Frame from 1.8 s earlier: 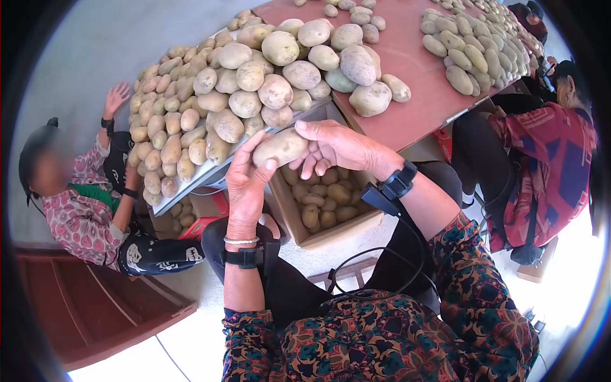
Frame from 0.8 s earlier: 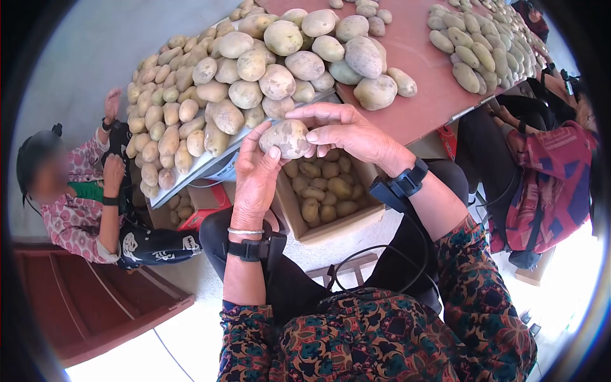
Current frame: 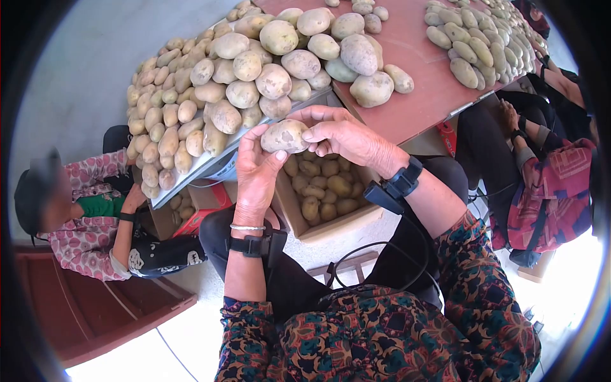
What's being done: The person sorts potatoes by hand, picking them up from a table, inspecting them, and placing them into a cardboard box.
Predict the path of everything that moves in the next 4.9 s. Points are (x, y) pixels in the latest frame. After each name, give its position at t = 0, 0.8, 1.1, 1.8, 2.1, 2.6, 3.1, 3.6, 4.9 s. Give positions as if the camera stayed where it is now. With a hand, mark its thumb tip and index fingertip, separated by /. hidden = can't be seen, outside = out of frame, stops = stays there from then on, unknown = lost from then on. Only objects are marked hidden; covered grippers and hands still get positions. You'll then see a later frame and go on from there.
oblong potato with dark patches: (286, 137) (285, 132) (284, 129) (288, 128) (295, 134) (307, 154) hidden hidden hidden
speckled tan potato: (201, 72) (201, 72) (201, 72) (201, 72) (201, 72) (201, 72) (199, 69) (170, 93) hidden
left hand: (284, 150)/(269, 125) (278, 146)/(260, 123) (252, 138)/(254, 121) (280, 145)/(263, 121) (273, 142)/(278, 130) (292, 154)/(277, 143) (210, 88)/(188, 77) (162, 96)/(157, 94) (246, 98)/(229, 88)
right hand: (307, 134)/(290, 125) (300, 118)/(290, 121) (302, 128)/(291, 115) (308, 137)/(293, 106) (313, 134)/(299, 114) (314, 127)/(308, 117) (307, 141)/(300, 134) (314, 140)/(306, 134) (302, 133)/(296, 130)

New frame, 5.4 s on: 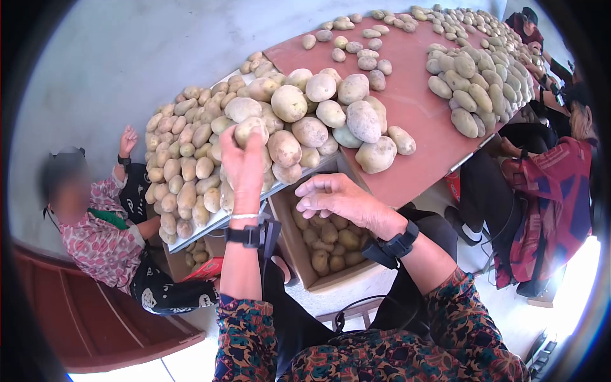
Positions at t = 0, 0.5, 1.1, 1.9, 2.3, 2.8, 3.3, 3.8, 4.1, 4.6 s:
small pale yellow potato: (251, 133) (287, 194) hidden hidden hidden hidden hidden hidden hidden hidden
pale flat oval potato: (243, 109) (243, 109) (243, 109) (243, 109) (238, 104) (284, 175) (286, 188) (295, 197) stops
left hand: (253, 125)/(240, 121) (269, 186)/(281, 175) (289, 208)/(284, 198) (243, 135)/(232, 115) (246, 118)/(242, 94) (268, 184)/(263, 166) (282, 201)/(264, 178) (307, 213)/(280, 193) (312, 215)/(285, 197) (301, 212)/(282, 191)
right hand: (305, 202)/(299, 196) (308, 199)/(303, 196) (322, 179)/(317, 175) (323, 174)/(318, 173) (318, 177)/(313, 177) (309, 174)/(296, 166) (302, 188)/(293, 172) (302, 190)/(295, 177) (301, 195)/(297, 179) (310, 196)/(298, 177)

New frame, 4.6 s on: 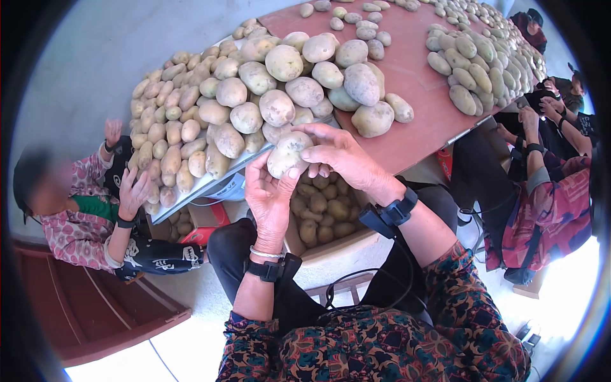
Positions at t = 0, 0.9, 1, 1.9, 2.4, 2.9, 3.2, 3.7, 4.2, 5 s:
pale flat oval potato: (289, 156) (294, 159) (292, 159) (296, 157) (308, 177) (306, 176) (310, 173) (320, 175) (327, 191) (312, 188)
left hand: (296, 171)/(274, 149) (305, 175)/(278, 157) (303, 172)/(278, 155) (305, 173)/(279, 158) (321, 180)/(305, 161) (283, 155)/(307, 168) (293, 160)/(305, 161) (329, 169)/(322, 160) (329, 170)/(332, 176) (325, 178)/(309, 177)
right hand: (306, 152)/(293, 134) (311, 151)/(295, 139) (311, 152)/(295, 140) (314, 156)/(299, 134) (316, 161)/(318, 169) (320, 175)/(314, 165) (325, 161)/(329, 174) (338, 154)/(346, 175) (341, 158)/(339, 166) (342, 157)/(343, 165)

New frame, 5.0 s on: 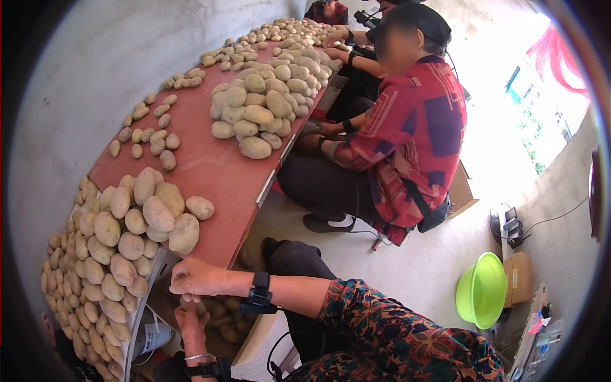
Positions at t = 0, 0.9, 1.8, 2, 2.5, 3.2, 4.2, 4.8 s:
orange-tan potato: (89, 223) (89, 223) (89, 223) (89, 223) (86, 225) (85, 225) (155, 304) hidden
left hand: (192, 297)/(186, 300) (196, 310)/(193, 304) (123, 310)/(124, 302) (122, 309)/(123, 301) (119, 310)/(120, 302) (116, 309)/(117, 301) (109, 315)/(115, 305) (107, 318)/(112, 308)
right hand: (172, 288)/(181, 291) (167, 289)/(174, 292) (134, 261)/(130, 251) (103, 240)/(98, 226) (91, 231)/(91, 208) (87, 231)/(79, 207) (142, 306)/(151, 291) (155, 299)/(157, 291)

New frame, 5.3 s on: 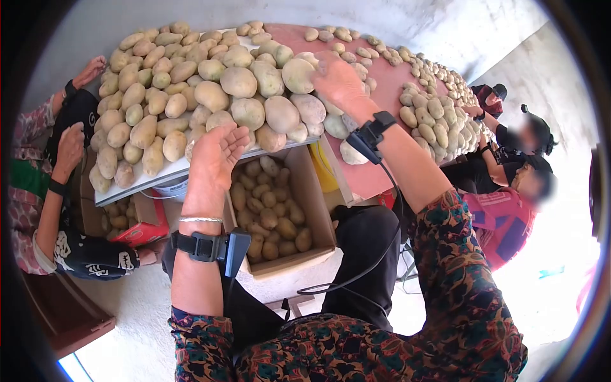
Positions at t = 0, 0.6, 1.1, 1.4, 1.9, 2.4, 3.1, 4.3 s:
large round yellow-green potato: (299, 75) (308, 55) (309, 178) (303, 203) hidden hidden hidden hidden
pinkish oval potato: (331, 74) (331, 74) (331, 74) (331, 74) (331, 74) (327, 74) (314, 195) hidden
left hand: (224, 125)/(236, 123) (221, 124)/(236, 122) (227, 121)/(237, 122) (228, 120)/(236, 121) (224, 124)/(235, 124) (245, 123)/(254, 128) (249, 120)/(257, 123) (268, 124)/(270, 124)
right hand: (313, 73)/(318, 58) (300, 63)/(313, 37) (307, 183)/(308, 157) (300, 216)/(300, 190) (355, 139)/(354, 139) (327, 78)/(339, 64) (318, 207)/(309, 183) (292, 212)/(289, 201)

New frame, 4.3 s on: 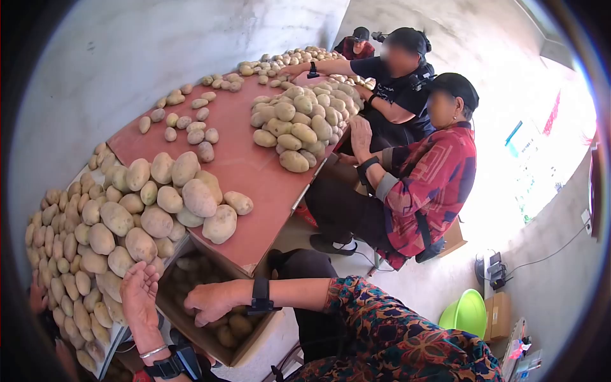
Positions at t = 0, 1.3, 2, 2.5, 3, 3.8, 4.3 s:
plump beige potato: (101, 238) (100, 236) (76, 249) (186, 320) hidden hidden hidden
long greenish potato: (116, 219) (116, 219) (116, 219) (116, 219) (116, 219) (111, 214) (190, 316)
left hand: (136, 268)/(140, 263) (108, 238)/(84, 225) (61, 246)/(70, 232) (190, 315)/(175, 306) (146, 286)/(132, 274) (118, 207)/(105, 216) (188, 323)/(179, 306)
right hand: (203, 326)/(198, 314) (208, 324)/(201, 315) (213, 318)/(208, 310) (213, 295)/(206, 282) (214, 304)/(209, 291) (218, 306)/(215, 299) (224, 297)/(216, 283)

